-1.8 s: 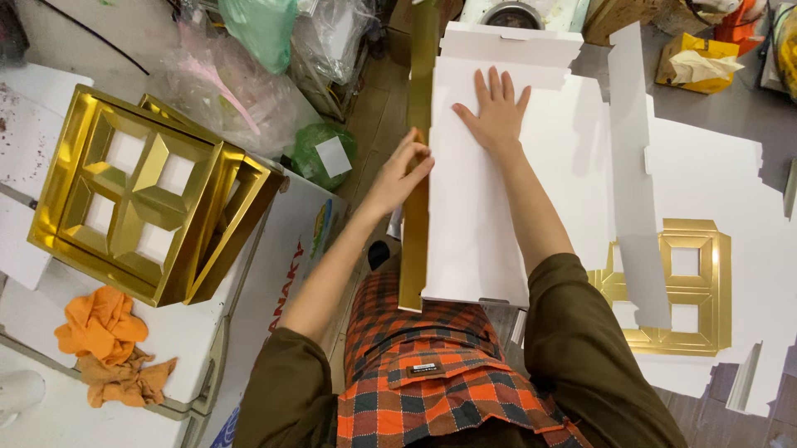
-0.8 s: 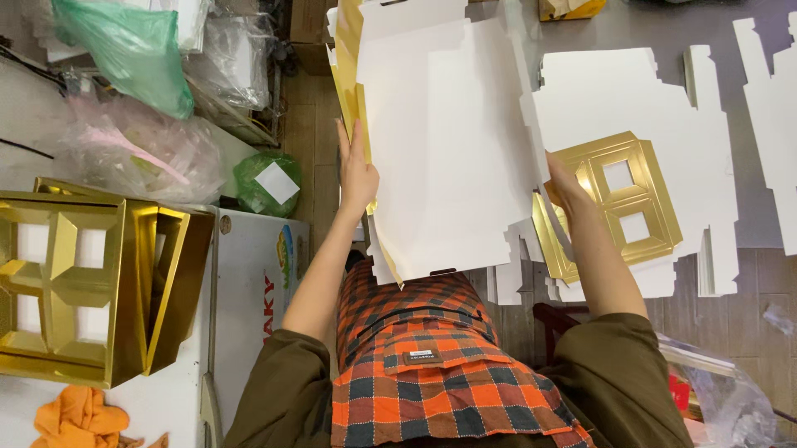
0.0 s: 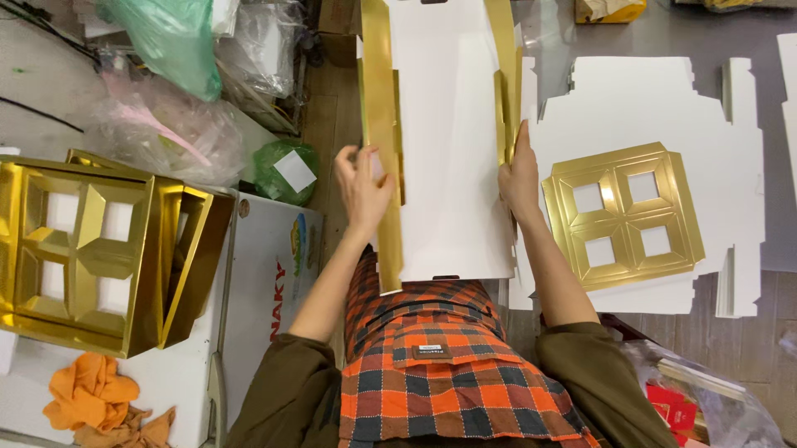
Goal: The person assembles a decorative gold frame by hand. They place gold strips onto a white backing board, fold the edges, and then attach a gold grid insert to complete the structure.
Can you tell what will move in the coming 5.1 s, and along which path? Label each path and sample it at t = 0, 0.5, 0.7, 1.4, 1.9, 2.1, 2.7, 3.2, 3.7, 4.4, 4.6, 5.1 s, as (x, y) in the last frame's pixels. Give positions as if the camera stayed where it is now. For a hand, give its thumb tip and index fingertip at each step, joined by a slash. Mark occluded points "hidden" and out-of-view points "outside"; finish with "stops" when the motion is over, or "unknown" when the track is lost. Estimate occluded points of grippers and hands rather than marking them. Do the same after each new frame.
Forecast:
gold and white cardboard box: (446, 139) (448, 136) (444, 143) (448, 140) (444, 148) (436, 148) (434, 150) (433, 146) (429, 150) (446, 126) (447, 123) (460, 128)
left hand: (384, 175)/(373, 151) (406, 182)/(411, 163) (384, 191)/(401, 175) (368, 186)/(368, 182) (390, 182)/(395, 156) (407, 182)/(409, 141) (407, 201)/(443, 177) (388, 254)/(367, 231) (396, 232)/(389, 232) (366, 188)/(362, 180) (359, 182)/(358, 180) (412, 237)/(401, 222)
right hand: (513, 167)/(529, 117) (503, 173)/(497, 146) (500, 169)/(498, 162) (542, 254)/(517, 218) (521, 175)/(525, 174) (464, 174)/(470, 174) (464, 190)/(466, 184) (446, 195)/(452, 189) (450, 195)/(456, 189) (539, 214)/(563, 183) (521, 198)/(548, 175) (544, 191)/(577, 173)

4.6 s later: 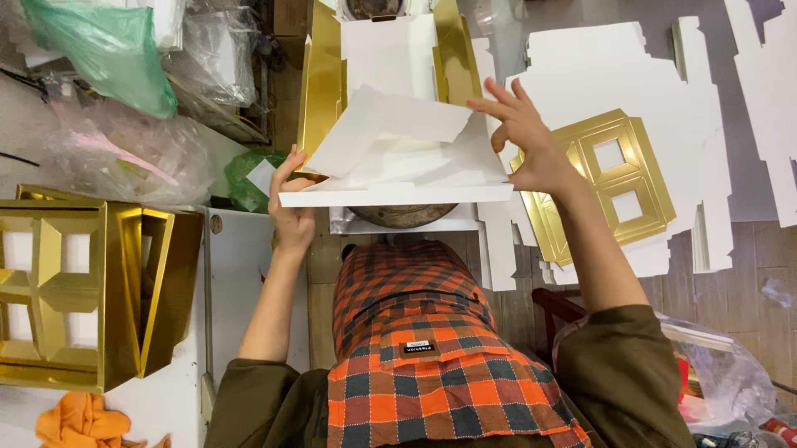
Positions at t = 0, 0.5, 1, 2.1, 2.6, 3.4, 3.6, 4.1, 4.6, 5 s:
gold and white cardboard box: (396, 112) (414, 116) (401, 137) (389, 143) (386, 144) (404, 176) (414, 192) stops
left hand: (319, 184)/(317, 182) (383, 232)/(369, 219) (477, 245)/(485, 212) (491, 139)/(498, 137) (476, 138)/(463, 103) (363, 50)/(367, 48) (345, 78)/(348, 73) (341, 85)/(343, 83) (355, 88)/(357, 85) (358, 84)/(360, 79)
right hand: (480, 177)/(503, 151) (508, 169)/(535, 146) (520, 158)/(525, 139) (493, 138)/(518, 114) (476, 144)/(517, 107) (461, 103)/(463, 71) (488, 100)/(484, 79) (477, 80)/(473, 76) (471, 83)/(469, 81) (471, 83)/(471, 85)

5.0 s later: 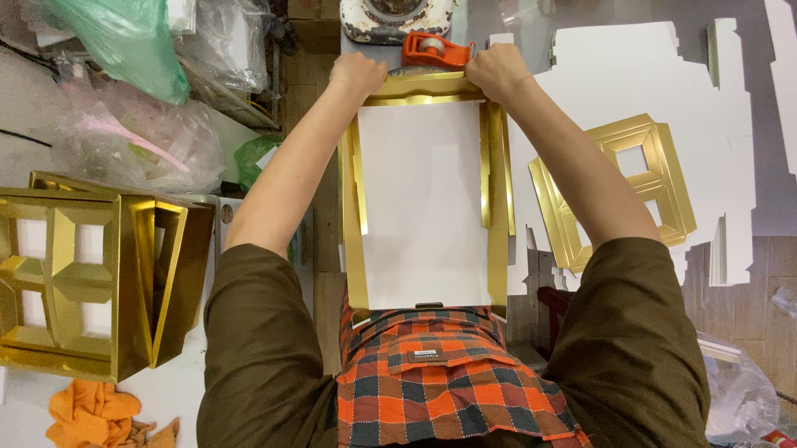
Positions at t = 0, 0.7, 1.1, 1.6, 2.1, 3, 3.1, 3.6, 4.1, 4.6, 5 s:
left hand: (372, 75)/(374, 69) (344, 96)/(348, 76) (348, 100)/(349, 69) (350, 103)/(350, 80) (352, 98)/(349, 84) (350, 94)/(346, 81) (356, 94)/(350, 78) (368, 93)/(358, 72) (404, 97)/(408, 50) (491, 85)/(483, 70) (496, 78)/(491, 65)
right hand: (490, 79)/(490, 80) (493, 86)/(489, 78) (488, 82)/(486, 61) (491, 82)/(491, 76) (490, 83)/(491, 78) (477, 91)/(487, 62) (453, 118)/(469, 53) (513, 248)/(476, 200) outside (498, 127)/(511, 99) (498, 127)/(510, 101)

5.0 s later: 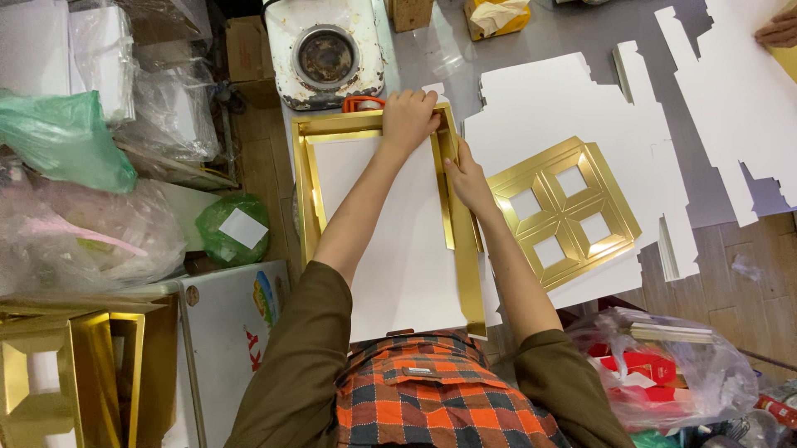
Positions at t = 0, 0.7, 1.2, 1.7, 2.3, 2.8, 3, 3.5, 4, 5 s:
left hand: (436, 115)/(429, 105) (430, 126)/(430, 93) (289, 313)/(317, 270) (328, 258)/(325, 230) (363, 255)/(360, 233) (360, 260)/(367, 236) (364, 260)/(373, 238) (364, 260)/(372, 247) (369, 266)/(388, 248) (336, 300)/(320, 298)
right hand: (447, 160)/(453, 134) (436, 145)/(458, 112) (485, 287)/(464, 254) (422, 244)/(412, 224) (399, 249)/(394, 242) (400, 239)/(409, 236) (395, 239)/(407, 239) (406, 246)/(405, 240) (404, 263)/(402, 248) (403, 265)/(406, 258)

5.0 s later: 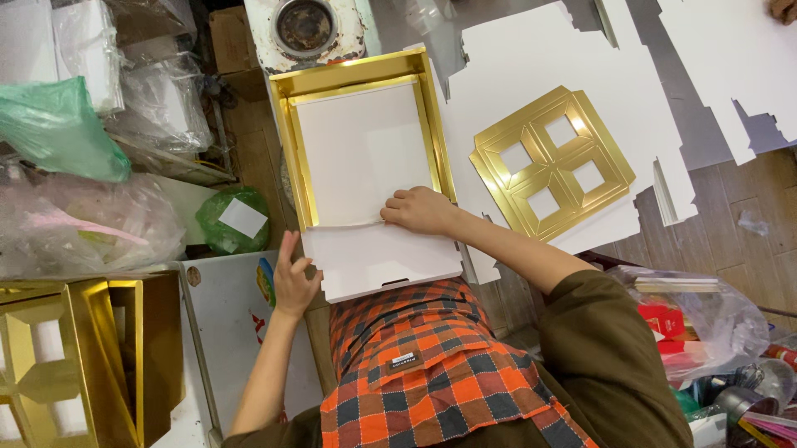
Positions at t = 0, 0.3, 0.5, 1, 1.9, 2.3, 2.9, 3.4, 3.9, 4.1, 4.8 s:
gold and white cardboard box: (367, 168) (365, 172) (360, 169) (351, 168) (356, 157) (369, 158) (388, 178) (379, 182) (375, 184) (375, 185) (378, 176)
left hand: (325, 265)/(308, 260) (333, 260)/(310, 252) (326, 256)/(307, 249) (309, 251)/(306, 243) (292, 248)/(276, 230) (378, 264)/(363, 225) (448, 191)/(451, 154) (447, 164)/(441, 138) (423, 145)/(420, 134) (420, 147)/(408, 118) (363, 83)/(369, 70)
right hand: (389, 223)/(392, 216) (395, 219)/(399, 211) (399, 213)/(403, 205) (388, 217)/(395, 206) (447, 212)/(454, 187) (469, 178)/(497, 149) (468, 158)/(465, 133) (440, 161)/(454, 133) (427, 173)/(448, 132) (427, 174)/(444, 131) (398, 122)/(394, 89)

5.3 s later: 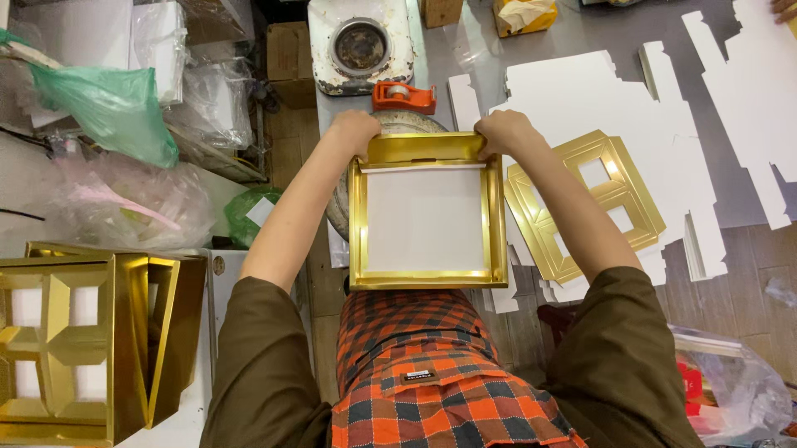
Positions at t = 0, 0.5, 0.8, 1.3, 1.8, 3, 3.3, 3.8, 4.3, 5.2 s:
gold and white cardboard box: (426, 212) (416, 234) (420, 232) (414, 239) (412, 246) (419, 234) (419, 236) (397, 188) (387, 185) (400, 182)
left hand: (360, 160)/(371, 139) (365, 156)/(368, 157) (368, 160)/(372, 156) (346, 183)/(374, 142) (355, 183)/(376, 148) (355, 172)/(361, 161) (367, 175)/(371, 165) (330, 162)/(321, 148) (321, 179)/(291, 157) (448, 155)/(437, 122)
right hand: (485, 159)/(487, 141) (487, 181)/(480, 170) (483, 166)/(478, 161) (474, 169)/(471, 159) (469, 169)/(465, 169) (475, 165)/(472, 157) (432, 173)/(443, 163) (457, 120)/(466, 82) (457, 172)/(466, 144) outside

